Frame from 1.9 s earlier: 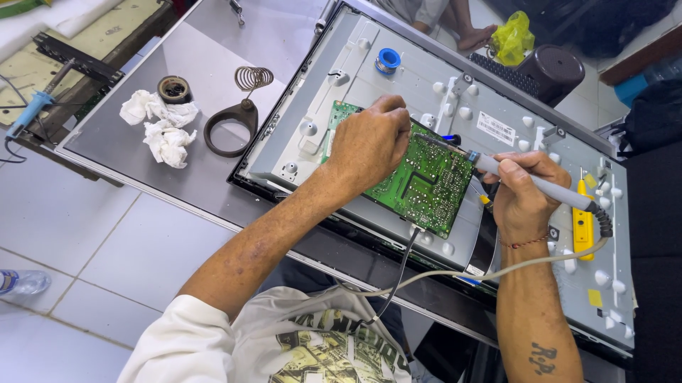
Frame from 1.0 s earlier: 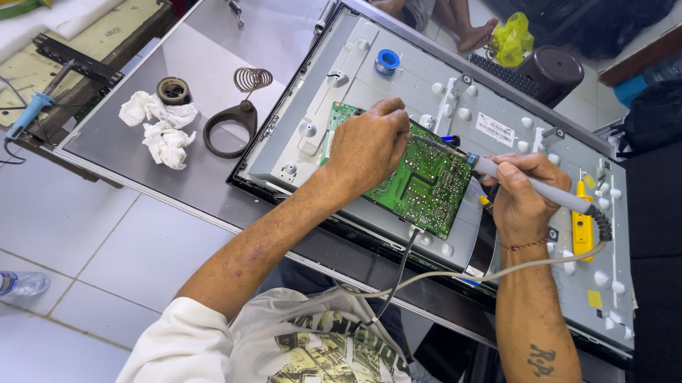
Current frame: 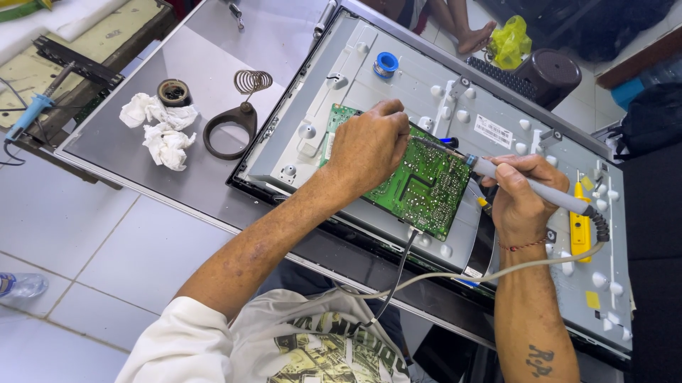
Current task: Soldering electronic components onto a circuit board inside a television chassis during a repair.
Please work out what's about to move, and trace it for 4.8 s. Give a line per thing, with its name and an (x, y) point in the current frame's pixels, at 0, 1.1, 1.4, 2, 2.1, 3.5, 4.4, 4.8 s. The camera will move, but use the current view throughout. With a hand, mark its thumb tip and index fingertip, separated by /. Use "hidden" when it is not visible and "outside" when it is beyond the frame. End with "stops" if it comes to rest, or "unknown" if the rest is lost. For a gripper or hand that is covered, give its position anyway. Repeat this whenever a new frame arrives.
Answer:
thin solder wire strand: (411, 124) (412, 124) (412, 124) (413, 125) (413, 125) (390, 100) (408, 128) (406, 130)
left hand: (402, 133)/(399, 140) (403, 131)/(400, 139) (404, 130)/(400, 138) (405, 130)/(401, 135) (406, 131)/(401, 135) (387, 96)/(385, 112) (405, 126)/(400, 130) (406, 132)/(399, 132)

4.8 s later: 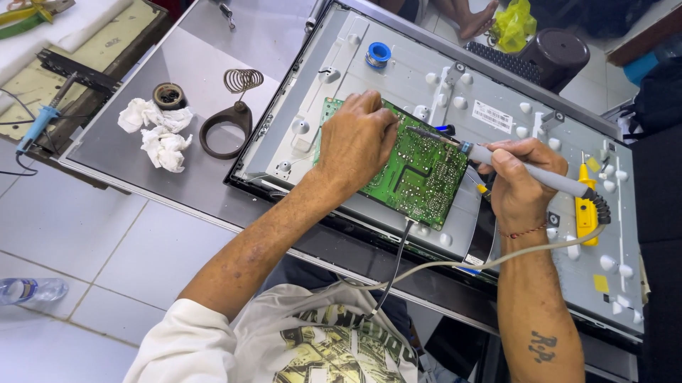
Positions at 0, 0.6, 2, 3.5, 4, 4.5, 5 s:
thin solder wire strand: (399, 120) hidden hidden (360, 146) (353, 159) stops
left hand: (398, 122)/(391, 123) (400, 122)/(388, 128) (399, 120)/(386, 127) (355, 147)/(353, 147) (347, 162)/(346, 163) stops

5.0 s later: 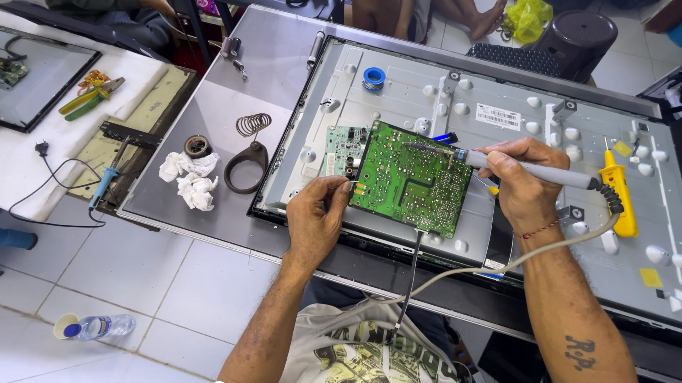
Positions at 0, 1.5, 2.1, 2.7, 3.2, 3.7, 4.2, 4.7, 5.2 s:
grey soldering iron: (508, 166) (509, 166) (509, 167) (510, 166) (556, 202) (544, 284) (494, 280) (463, 259) (460, 258)
thin solder wire strand: (353, 182) (353, 182) (354, 182) (353, 183) (349, 184) (346, 185) (347, 191) (354, 194) (362, 199)
left hand: (348, 186)/(348, 186) (347, 187)/(349, 187) (347, 187)/(349, 187) (347, 186)/(348, 186) (343, 188)/(345, 186) (340, 189)/(342, 188) (341, 194)/(344, 193) (348, 195)/(348, 192) (361, 198)/(357, 201)
right hand: (492, 156)/(490, 154) (491, 157)/(489, 155) (490, 158)/(488, 155) (496, 158)/(495, 154) (559, 206)/(562, 191) (561, 301)/(562, 288) (492, 286)/(501, 271) (457, 256)/(463, 250) (455, 256)/(460, 249)

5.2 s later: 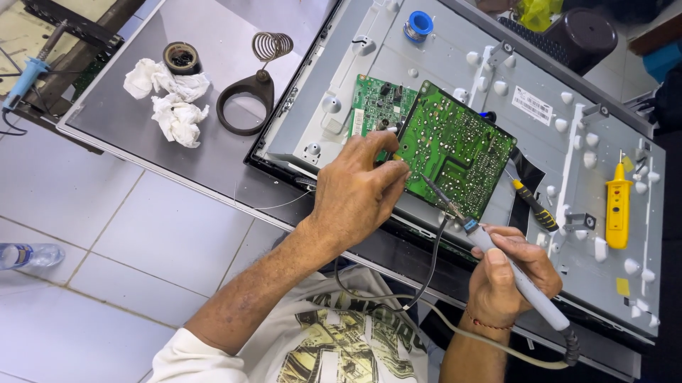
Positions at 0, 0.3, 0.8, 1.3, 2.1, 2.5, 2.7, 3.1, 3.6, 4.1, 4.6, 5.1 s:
thin solder wire strand: (407, 170) (410, 171) (410, 170) (412, 170) (411, 170) (410, 170) (410, 169) (411, 170) (409, 171) (411, 175) (405, 181) (413, 185)
left hand: (406, 169)/(399, 172) (408, 166)/(398, 173) (407, 165)/(396, 174) (404, 165)/(396, 175) (402, 164)/(393, 178) (402, 165)/(394, 177) (404, 165)/(394, 178) (404, 166)/(395, 177) (406, 167)/(396, 174) (406, 171)/(404, 172) (401, 188)/(396, 189) (413, 194)/(408, 193)
right hand: (491, 249)/(497, 243) (491, 249)/(495, 242) (486, 248)/(491, 241) (484, 249)/(493, 243) (481, 249)/(490, 244) (476, 248)/(487, 242) (475, 247)/(485, 243) (477, 248)/(487, 242) (486, 253)/(495, 247) (489, 262)/(497, 256) (487, 261)/(495, 257) (486, 257)/(492, 253)

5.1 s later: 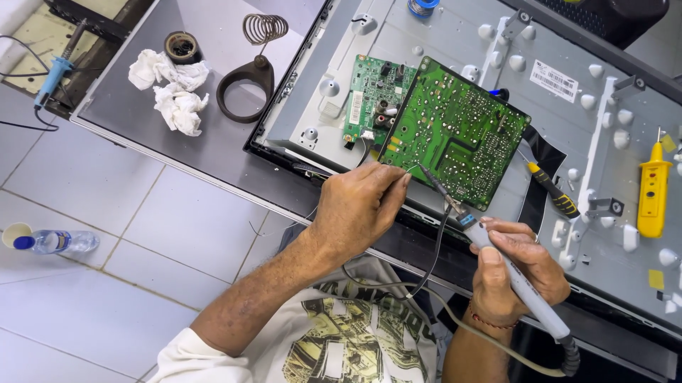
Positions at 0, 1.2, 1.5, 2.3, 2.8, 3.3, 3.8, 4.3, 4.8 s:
thin solder wire strand: (408, 170) (407, 169) (408, 169) (409, 166) (409, 165) (409, 166) (408, 168) (395, 165) (353, 199)
left hand: (407, 180)/(403, 179) (405, 175)/(394, 188) (406, 174)/(395, 187) (406, 173)/(394, 184) (407, 173)/(393, 184) (405, 173)/(393, 183) (404, 174)/(393, 186) (392, 173)/(392, 173) (348, 206)/(351, 209)

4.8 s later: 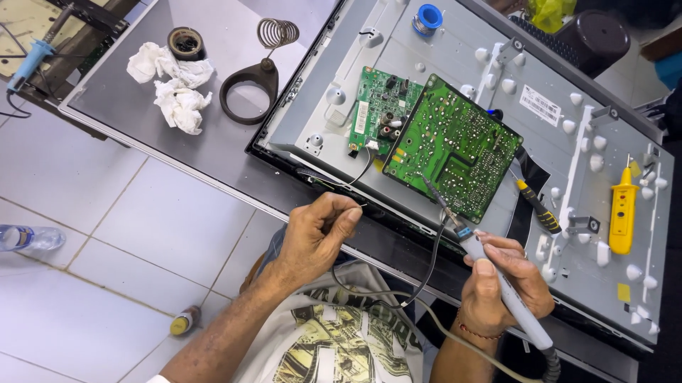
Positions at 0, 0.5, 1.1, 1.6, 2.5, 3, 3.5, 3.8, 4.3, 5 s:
grey soldering iron: (486, 264) (482, 262) (483, 261) (485, 265) (485, 255) (490, 264) (502, 293) (518, 306) (616, 344) (542, 296)
thin solder wire strand: (361, 206) (362, 212) (365, 213) (365, 213) (363, 211) (364, 211) (371, 214) (381, 211) stops
left hand: (357, 213)/(358, 216) (359, 218)/(362, 217) (360, 219)/(362, 217) (361, 220)/(363, 217) (359, 218)/(362, 216) (358, 217)/(361, 217) (368, 218)/(369, 217) (378, 216)/(378, 217) (379, 216)/(374, 226) (379, 217)/(381, 215)
right hand: (479, 258)/(489, 253) (477, 258)/(486, 253) (479, 258)/(486, 252) (482, 264)/(491, 257) (480, 250)/(489, 246) (488, 262)/(495, 256) (497, 291)/(504, 280) (521, 309)/(529, 300) (599, 362)/(613, 341) (565, 337)/(548, 280)

